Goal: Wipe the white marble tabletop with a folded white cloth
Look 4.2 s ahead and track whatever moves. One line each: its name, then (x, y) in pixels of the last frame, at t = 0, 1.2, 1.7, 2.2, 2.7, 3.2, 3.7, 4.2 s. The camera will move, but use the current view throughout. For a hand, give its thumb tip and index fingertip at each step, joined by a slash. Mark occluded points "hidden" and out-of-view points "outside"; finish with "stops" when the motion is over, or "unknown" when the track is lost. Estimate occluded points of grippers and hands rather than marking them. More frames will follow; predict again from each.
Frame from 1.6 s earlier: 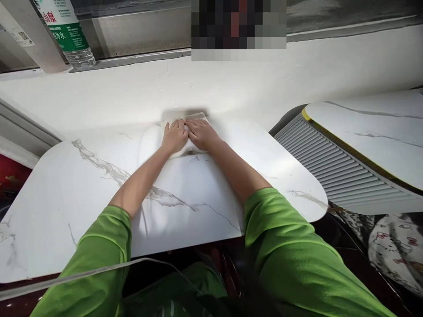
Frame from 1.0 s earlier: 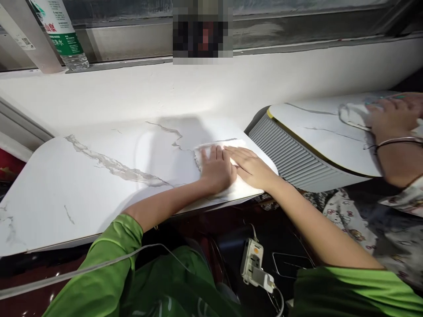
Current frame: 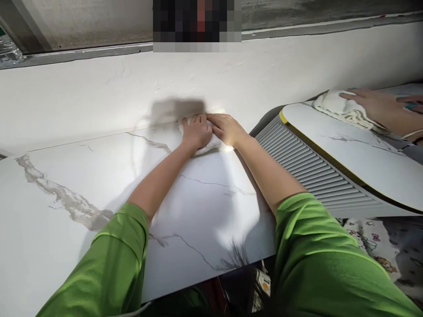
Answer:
folded white cloth: (204, 133) (182, 187) (168, 142) (163, 195) (138, 216) (135, 150) (124, 204) (102, 241)
left hand: (204, 124)/(205, 116) (182, 181)/(183, 162) (163, 134)/(168, 127) (160, 191)/(162, 171) (135, 209)/(139, 186) (128, 141)/(132, 133) (119, 200)/(123, 179) (97, 234)/(101, 207)
right hand: (210, 127)/(199, 117) (186, 181)/(175, 163) (168, 134)/(162, 125) (164, 191)/(160, 171) (142, 210)/(139, 187) (134, 142)/(132, 134) (124, 202)/(126, 178) (97, 245)/(99, 212)

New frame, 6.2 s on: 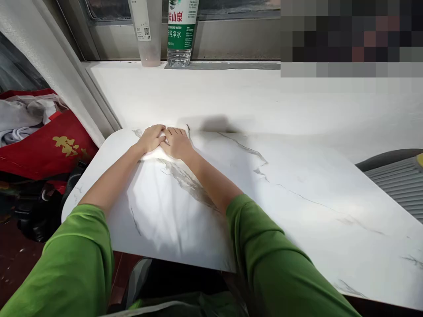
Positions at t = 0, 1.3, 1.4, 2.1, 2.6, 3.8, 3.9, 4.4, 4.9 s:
folded white cloth: (165, 144) (109, 182) (116, 165) (124, 154) (118, 217) (172, 185) (177, 208) (192, 204) (199, 145)
left hand: (163, 137)/(168, 131) (108, 173)/(116, 160) (116, 159)/(123, 149) (123, 148)/(129, 138) (116, 207)/(124, 187) (170, 176)/(174, 162) (178, 200)/(181, 180) (191, 195)/(195, 177) (199, 136)/(204, 130)
right hand: (163, 141)/(163, 132) (102, 181)/(110, 163) (112, 165)/(118, 152) (120, 153)/(125, 142) (111, 222)/(117, 193) (171, 187)/(169, 168) (176, 210)/(176, 185) (190, 207)/(186, 184) (198, 142)/(195, 133)

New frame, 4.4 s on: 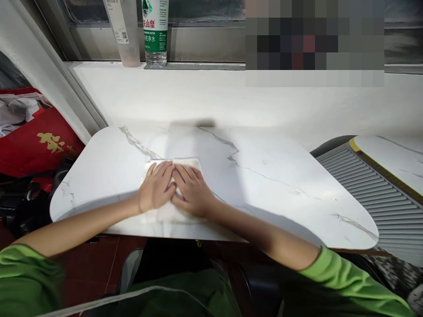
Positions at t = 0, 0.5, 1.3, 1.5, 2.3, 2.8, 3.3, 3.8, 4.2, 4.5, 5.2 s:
folded white cloth: (173, 189) (180, 140) (211, 219) (208, 204) (206, 141) (242, 207) (233, 156) (229, 146) (274, 202) (321, 217) (269, 140)
left hand: (172, 182)/(176, 167) (180, 132)/(184, 127) (213, 211)/(218, 190) (211, 195)/(215, 177) (207, 134)/(209, 129) (242, 197)/(243, 179) (232, 148)/(231, 139) (231, 138)/(227, 128) (288, 197)/(276, 175) (323, 210)/(311, 187) (274, 131)/(273, 127)
right hand: (171, 192)/(168, 173) (179, 137)/(177, 129) (210, 223)/(206, 195) (207, 206)/(204, 182) (207, 139)/(202, 130) (243, 208)/(233, 183) (232, 154)/(225, 142) (232, 144)/(227, 133) (285, 205)/(273, 183) (326, 220)/(309, 195) (274, 134)/(267, 128)

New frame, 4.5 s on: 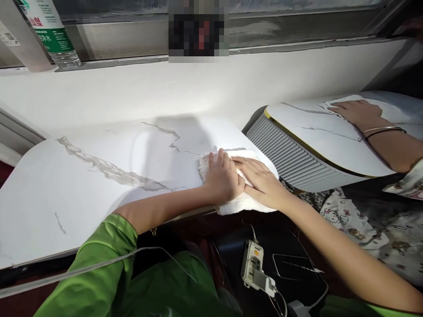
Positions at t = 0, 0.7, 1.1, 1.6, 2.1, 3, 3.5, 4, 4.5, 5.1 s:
folded white cloth: (237, 181) (204, 126) (202, 138) (190, 186) (177, 139) (159, 199) (145, 149) (144, 141) (131, 202) (120, 142)
left hand: (237, 176)/(230, 159) (204, 118)/(205, 115) (202, 130)/(202, 122) (194, 178)/(195, 162) (176, 132)/(179, 128) (159, 189)/(163, 172) (143, 142)/(148, 137) (139, 135)/(143, 130) (129, 192)/(134, 176) (117, 136)/(122, 130)
right hand: (237, 183)/(227, 166) (204, 121)/(200, 116) (203, 134)/(197, 125) (197, 186)/(189, 166) (176, 138)/(173, 128) (159, 199)/(155, 179) (144, 148)/(141, 140) (141, 140)/(139, 133) (131, 202)/(130, 182) (118, 140)/(116, 135)

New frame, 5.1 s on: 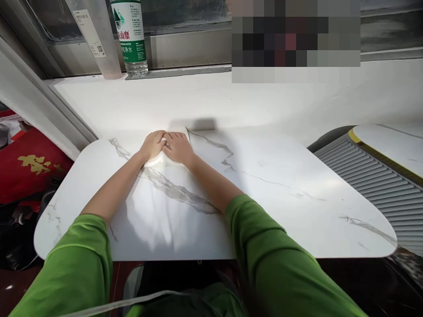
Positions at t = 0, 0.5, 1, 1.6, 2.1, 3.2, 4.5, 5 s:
folded white cloth: (165, 147) (162, 171) (145, 204) (143, 150) (98, 214) (108, 160) (150, 156) (176, 221)
left hand: (163, 141)/(168, 135) (159, 163)/(165, 153) (142, 199)/(148, 182) (140, 145)/(147, 139) (94, 206)/(105, 188) (105, 156)/(113, 148) (145, 151)/(150, 145) (177, 214)/(183, 193)
right hand: (165, 145)/(162, 140) (161, 169)/(160, 159) (141, 209)/(140, 191) (142, 148)/(140, 143) (90, 218)/(98, 197) (104, 160)/(107, 152) (148, 155)/(145, 147) (178, 227)/(170, 203)

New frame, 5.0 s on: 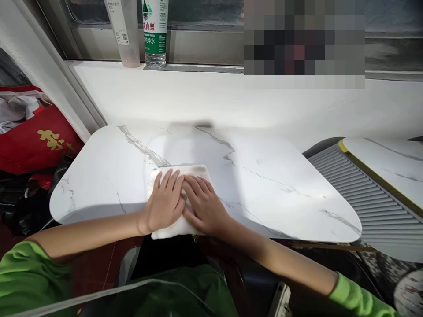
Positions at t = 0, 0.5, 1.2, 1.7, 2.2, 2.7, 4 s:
folded white cloth: (180, 201) (187, 150) (208, 190) (210, 160) (207, 140) (223, 185) (244, 162)
left hand: (181, 194)/(187, 177) (188, 145)/(191, 140) (210, 186)/(213, 169) (211, 154)/(212, 144) (208, 134)/(209, 126) (224, 179)/(225, 162) (246, 154)/(243, 143)
right hand: (182, 205)/(175, 185) (190, 150)/(184, 141) (211, 194)/(206, 175) (211, 158)/(207, 147) (208, 137)/(204, 130) (226, 188)/(219, 172) (250, 162)/(240, 149)

